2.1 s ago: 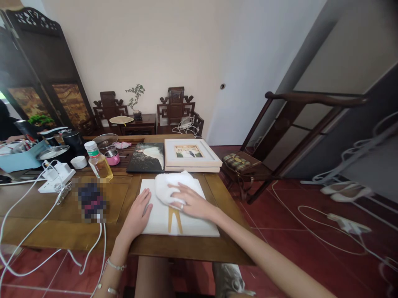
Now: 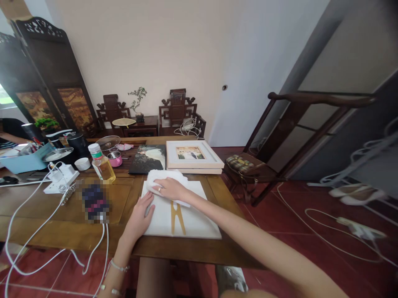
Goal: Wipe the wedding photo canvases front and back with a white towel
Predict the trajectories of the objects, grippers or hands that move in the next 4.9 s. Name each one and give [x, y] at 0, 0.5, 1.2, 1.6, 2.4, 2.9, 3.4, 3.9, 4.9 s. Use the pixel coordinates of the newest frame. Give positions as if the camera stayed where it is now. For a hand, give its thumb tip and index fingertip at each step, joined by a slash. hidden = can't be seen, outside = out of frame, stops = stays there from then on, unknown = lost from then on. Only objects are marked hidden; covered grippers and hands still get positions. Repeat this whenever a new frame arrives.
white towel: [168, 184] [206, 210] [200, 196] [204, 209] [189, 221] [185, 203] [182, 196] [180, 229] [179, 196]
right hand: [156, 187]/[155, 190] [203, 229]/[198, 231] [194, 208]/[191, 208] [203, 225]/[200, 226] [188, 236]/[187, 243] [174, 214]/[172, 216] [168, 201]/[169, 204] [174, 256]/[171, 258] [167, 203]/[166, 207]

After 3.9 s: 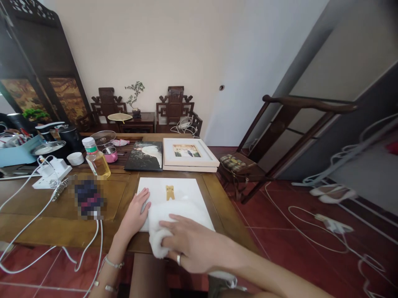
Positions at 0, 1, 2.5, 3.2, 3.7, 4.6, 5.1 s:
white towel: [176, 225] [176, 193] hidden [195, 202] [173, 214] [163, 190] [159, 180]
left hand: [150, 203]/[153, 193] [148, 198]/[151, 191] [149, 202]/[151, 194] [149, 201]/[152, 194] [148, 202]/[152, 193] [143, 195]/[148, 185] [150, 201]/[154, 196]
right hand: [170, 252]/[167, 254] [163, 199]/[162, 203] unknown

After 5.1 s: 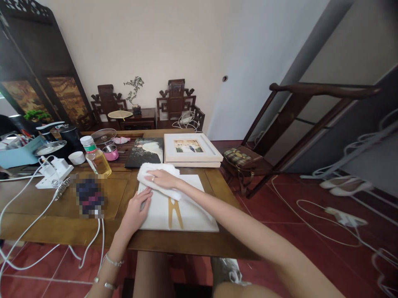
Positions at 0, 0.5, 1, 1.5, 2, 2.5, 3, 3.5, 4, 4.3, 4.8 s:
white towel: [159, 177] [196, 180] [204, 203] [199, 198] [189, 185] [188, 220] [180, 189] [179, 194] [173, 208] [177, 191] [166, 215]
right hand: [147, 177]/[146, 181] [188, 178]/[185, 182] [206, 216]/[201, 214] [196, 207]/[193, 208] [179, 183]/[177, 189] [187, 237]/[188, 245] [166, 202]/[165, 205] [169, 198]/[167, 203] [165, 225]/[164, 229] [163, 197]/[164, 200] [155, 235]/[158, 236]

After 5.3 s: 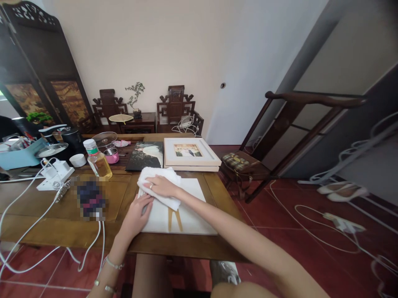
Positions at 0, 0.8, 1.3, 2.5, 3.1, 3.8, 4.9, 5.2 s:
white towel: [159, 183] [204, 212] [196, 184] [208, 223] [197, 189] [184, 185] [177, 214] [179, 185]
left hand: [152, 203]/[158, 200] [151, 204]/[156, 198] [152, 204]/[157, 198] [152, 204]/[157, 197] [151, 204]/[157, 198] [151, 204]/[156, 197] [151, 203]/[157, 196] [151, 201]/[155, 192]
right hand: [147, 183]/[146, 188] [203, 219]/[199, 221] [189, 182]/[187, 187] [219, 252]/[213, 256] [195, 200]/[190, 197] [172, 195]/[166, 192] [174, 240]/[166, 234] [163, 196]/[160, 194]

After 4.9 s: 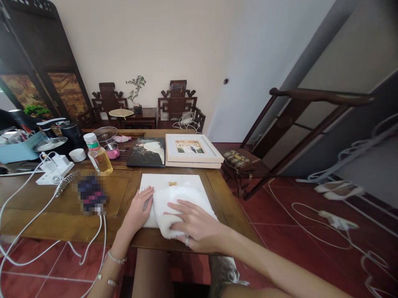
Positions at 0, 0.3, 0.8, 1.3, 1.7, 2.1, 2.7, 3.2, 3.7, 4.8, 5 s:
white towel: [179, 210] [181, 181] [172, 213] [168, 177] [182, 180] [208, 215] [201, 190] [199, 190] [200, 213] [182, 182] [181, 184]
left hand: [152, 199]/[158, 191] [153, 197]/[156, 188] [149, 193]/[152, 183] [154, 198]/[158, 189] stops
right hand: [176, 236]/[168, 230] [165, 192]/[161, 190] [168, 238]/[162, 244] [153, 178]/[151, 182] [170, 178]/[168, 183] [207, 236]/[202, 236] [188, 203]/[184, 204] [189, 194]/[186, 196] [196, 239]/[191, 242] [171, 196]/[167, 197] [166, 189]/[163, 188]

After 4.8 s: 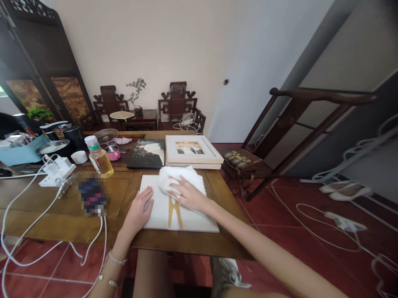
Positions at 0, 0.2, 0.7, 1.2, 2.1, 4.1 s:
white towel: [182, 183] [181, 185] [181, 194] [166, 212] [182, 180] [233, 190]
white-backed wedding photo canvas with wooden stand: [176, 202] [176, 202] [176, 202] [176, 202] [176, 202] [208, 187]
right hand: [171, 197]/[166, 198] [165, 190]/[163, 189] [172, 206]/[168, 208] [157, 235]/[152, 239] [171, 174]/[169, 180] [218, 209]/[221, 204]

